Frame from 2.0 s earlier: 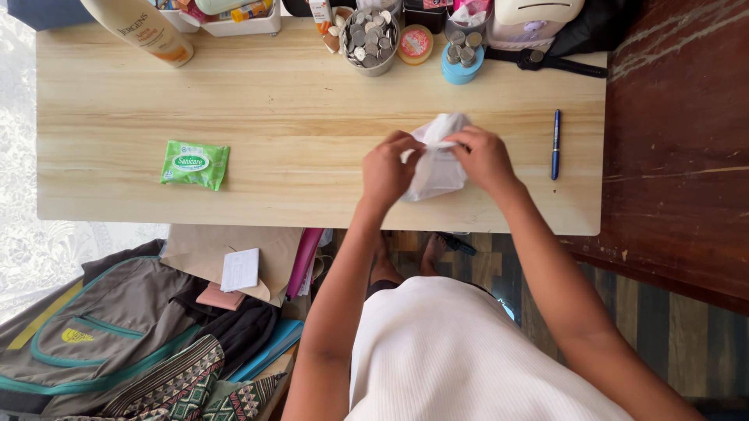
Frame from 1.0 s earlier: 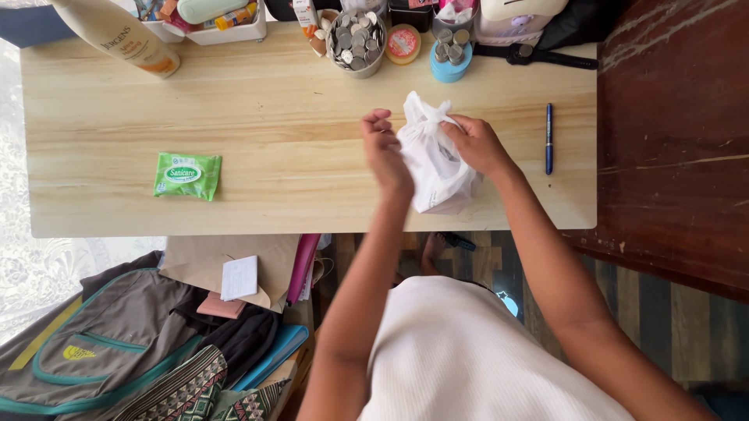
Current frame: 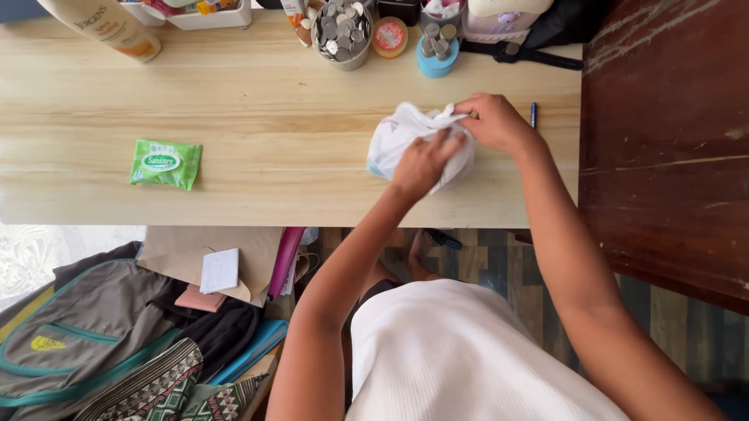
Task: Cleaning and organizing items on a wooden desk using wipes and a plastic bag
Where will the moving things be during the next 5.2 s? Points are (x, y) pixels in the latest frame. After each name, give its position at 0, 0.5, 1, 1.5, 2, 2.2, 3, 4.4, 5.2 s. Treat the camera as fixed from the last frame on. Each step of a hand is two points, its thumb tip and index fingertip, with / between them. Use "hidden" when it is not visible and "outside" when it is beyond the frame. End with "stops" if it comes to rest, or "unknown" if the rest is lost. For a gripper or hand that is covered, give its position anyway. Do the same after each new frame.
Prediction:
white plastic bag with trash: (415, 146) (427, 144) (430, 139) (426, 140) (437, 149) (437, 149) (437, 149) (436, 145) (419, 140)
left hand: (444, 155)/(460, 135) (419, 119)/(411, 113) (433, 145)/(424, 129) (366, 142)/(362, 123) (207, 130)/(200, 113) (208, 108)/(201, 92) (222, 117)/(220, 127) (431, 129)/(435, 124) (367, 160)/(378, 146)
right hand: (457, 128)/(450, 117) (471, 105)/(472, 107) (486, 108)/(474, 89) (450, 110)/(473, 73) (307, 115)/(301, 91) (292, 118)/(288, 97) (276, 126)/(276, 118) (489, 134)/(501, 121) (404, 150)/(404, 136)

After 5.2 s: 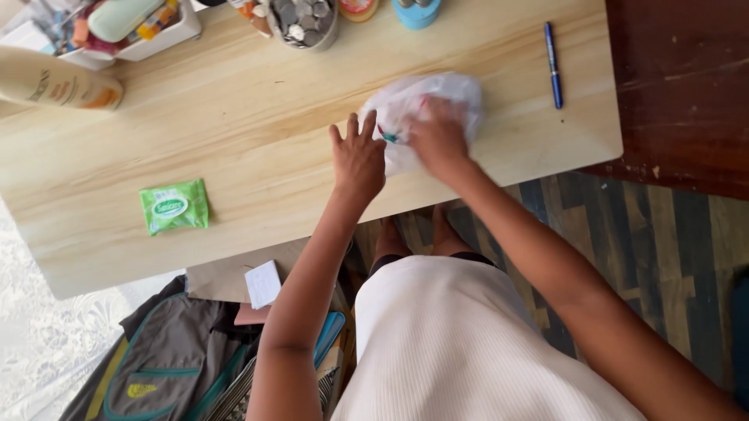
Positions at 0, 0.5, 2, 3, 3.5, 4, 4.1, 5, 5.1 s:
white plastic bag with trash: (421, 117) (426, 122) (442, 114) (427, 130) (443, 123) (422, 136) stops
used white wet wipe: hidden hidden hidden hidden hidden (251, 81) (234, 67) (236, 46) (234, 47)
left hand: (373, 162)/(380, 142) (390, 163)/(391, 132) (389, 158)/(378, 114) (423, 181)/(428, 174) (425, 114)/(419, 106) (214, 75)/(211, 70) (205, 60)/(204, 50) (244, 41)/(221, 17) (247, 44)/(229, 17)
right hand: (409, 139)/(406, 124) (459, 113)/(453, 89) (470, 125)/(449, 125) (479, 136)/(481, 74) (466, 138)/(480, 80) (406, 131)/(398, 109) (347, 142)/(335, 121) (309, 159)/(297, 127) (309, 158)/(298, 127)

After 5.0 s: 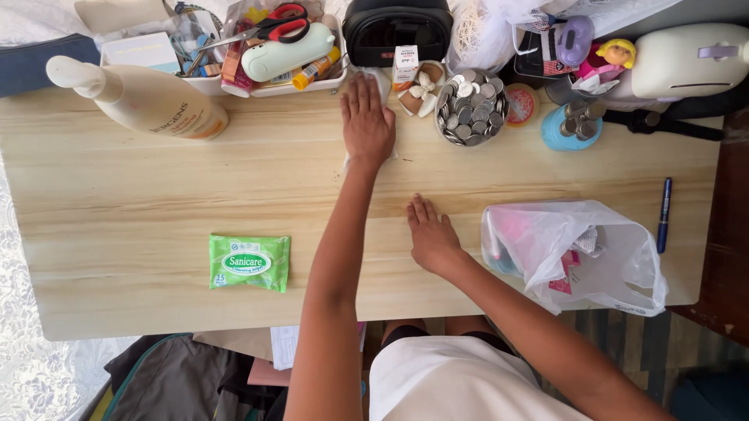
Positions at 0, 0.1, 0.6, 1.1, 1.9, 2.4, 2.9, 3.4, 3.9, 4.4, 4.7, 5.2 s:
white plastic bag with trash: (570, 254) (570, 254) (570, 254) (570, 254) (570, 254) (624, 268) (690, 259) outside (679, 268) (696, 261) (705, 261) (713, 262)
used white wet wipe: (370, 108) (369, 109) (332, 148) (338, 146) (335, 186) (421, 220) (531, 277) (658, 312) (665, 345) outside stops
left hand: (382, 106)/(363, 75) (386, 110)/(373, 78) (327, 158)/(326, 137) (338, 168)/(337, 147) (346, 193)/(339, 171) (404, 226)/(395, 206) (501, 296)/(487, 267) (626, 312)/(630, 305) (642, 329)/(646, 305) (723, 272)/(741, 253) (679, 271)/(689, 254) (667, 275)/(666, 257)
right hand: (424, 241)/(412, 203) (424, 241)/(413, 203) (426, 242)/(414, 204) (427, 262)/(422, 229) (552, 309)/(610, 255) (740, 283)/(729, 266) unknown

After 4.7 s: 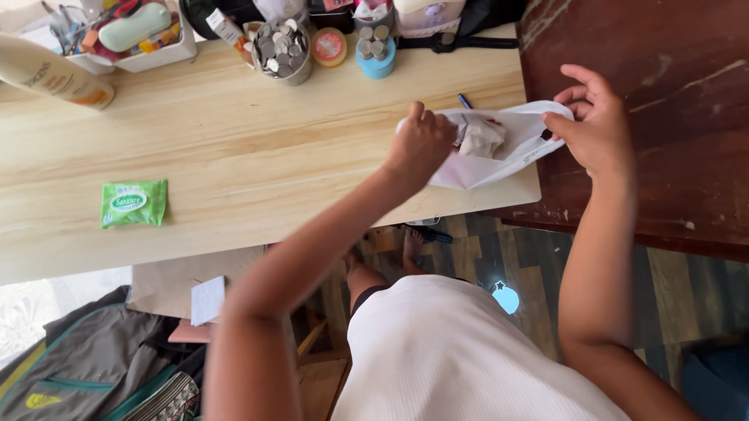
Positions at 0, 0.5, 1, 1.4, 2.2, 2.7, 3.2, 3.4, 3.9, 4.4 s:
white plastic bag with trash: (482, 146) (471, 137) (470, 144) (489, 171) (468, 165) (461, 140) (458, 173) (471, 188) (470, 150) (472, 155)
left hand: (437, 147)/(441, 130) (407, 141)/(404, 126) (453, 127)/(461, 119) (488, 126)/(508, 115) (480, 120)/(483, 119) (472, 115)/(472, 115) (464, 154)/(478, 142) (463, 144)/(472, 131) (459, 185)/(466, 178) (442, 201)/(445, 200)
right hand: (544, 119)/(565, 68) (566, 104)/(571, 74) (553, 133)/(548, 122) (495, 129)/(495, 119) (490, 124)/(491, 115) (468, 148)/(475, 137) (461, 151)/(461, 129) (468, 144)/(468, 122) (510, 108)/(516, 100) (520, 98)/(529, 87)

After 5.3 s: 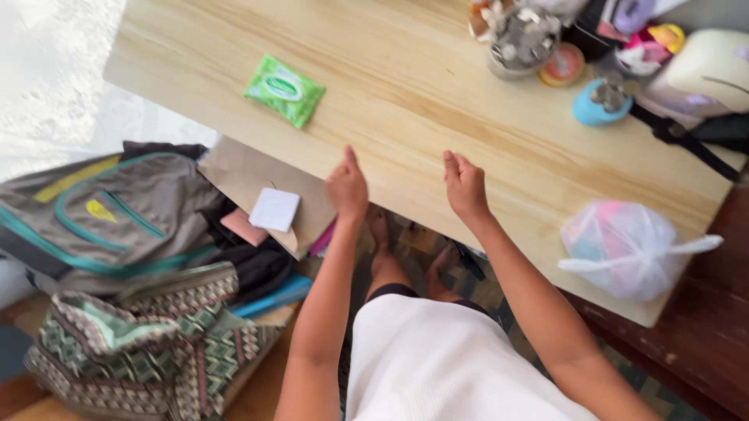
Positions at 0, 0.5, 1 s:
green Sanicare wipes pack: (284, 91) (320, 109) (385, 109)
left hand: (355, 150)/(358, 167) (296, 88)/(277, 73) outside
right hand: (449, 152)/(449, 170) (351, 121)/(361, 119) (382, 99)/(392, 94)

